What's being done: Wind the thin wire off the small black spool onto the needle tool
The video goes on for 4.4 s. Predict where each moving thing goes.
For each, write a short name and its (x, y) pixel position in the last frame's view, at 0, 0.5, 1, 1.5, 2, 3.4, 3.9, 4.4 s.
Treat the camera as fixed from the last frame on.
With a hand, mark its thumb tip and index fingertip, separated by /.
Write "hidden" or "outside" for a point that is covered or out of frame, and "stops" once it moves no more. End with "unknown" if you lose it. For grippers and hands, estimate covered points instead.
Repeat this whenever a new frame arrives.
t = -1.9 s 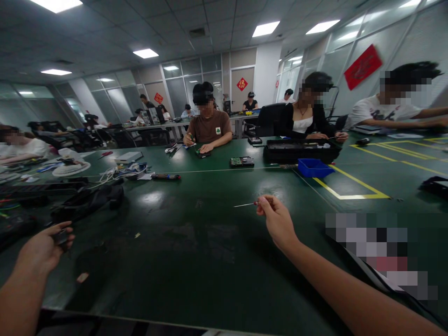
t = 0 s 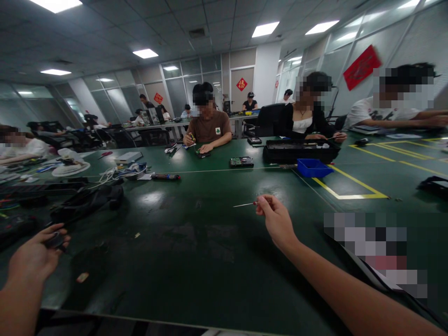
small black cylindrical spool: (55, 241) (57, 241) (103, 219) (193, 189) (223, 213) (226, 207) stops
thin metal needle tool with red handle: (249, 204) (250, 205) (249, 205) (249, 203) (249, 214) (247, 204) (248, 207) (249, 208)
left hand: (63, 238)/(61, 229) (64, 238)/(62, 229) (107, 217)/(110, 207) (194, 189)/(200, 180) (225, 215)/(231, 207) (229, 212)/(232, 200) stops
right hand: (259, 197)/(256, 202) (260, 198)/(256, 201) (259, 197)/(256, 201) (257, 200)/(254, 199) (253, 201)/(253, 210) (252, 201)/(251, 205) (253, 202)/(250, 206) (254, 201)/(253, 203)

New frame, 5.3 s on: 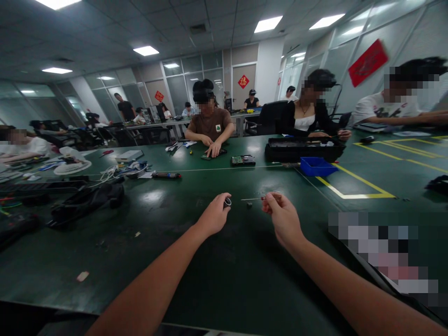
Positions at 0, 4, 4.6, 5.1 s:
small black cylindrical spool: (227, 202) (39, 245) (43, 242) (101, 218)
left hand: (229, 208)/(232, 197) (49, 238)/(46, 234) (53, 214)/(52, 215) (107, 213)/(109, 211)

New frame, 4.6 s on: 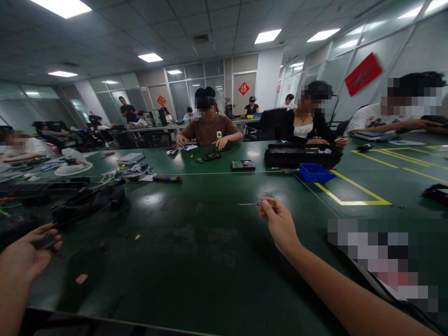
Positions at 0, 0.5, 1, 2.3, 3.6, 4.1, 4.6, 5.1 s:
small black cylindrical spool: (46, 243) (103, 220) (212, 205) (226, 214) stops
thin metal needle tool with red handle: (255, 203) (253, 204) (251, 208) (248, 211) stops
left hand: (57, 215)/(55, 216) (108, 215)/(110, 214) (212, 206)/(217, 208) (230, 220)/(231, 211) (232, 223)/(234, 213) (231, 220)/(233, 209) stops
right hand: (262, 201)/(260, 201) (261, 200)/(258, 201) (259, 202)/(255, 205) (256, 205)/(252, 209) (253, 209)/(250, 210) (258, 204)/(256, 209) (254, 205)/(252, 208) (254, 205)/(252, 209)

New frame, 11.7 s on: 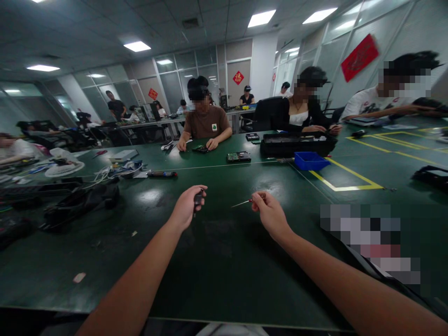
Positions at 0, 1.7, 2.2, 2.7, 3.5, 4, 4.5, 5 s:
small black cylindrical spool: (199, 197) hidden hidden (118, 213) (221, 206) (221, 206) (221, 206) (224, 210)

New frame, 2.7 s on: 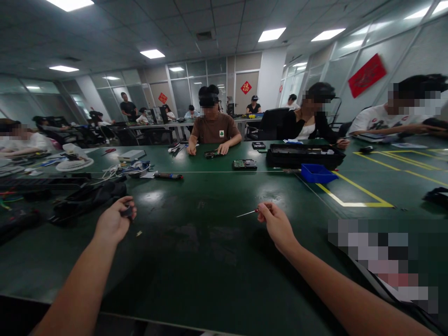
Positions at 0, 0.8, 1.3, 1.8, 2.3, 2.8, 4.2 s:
small black cylindrical spool: (127, 211) (227, 212) stops
left hand: (130, 210)/(131, 200) (227, 219)/(232, 204) (230, 217)/(233, 205) (231, 218)/(235, 206) stops

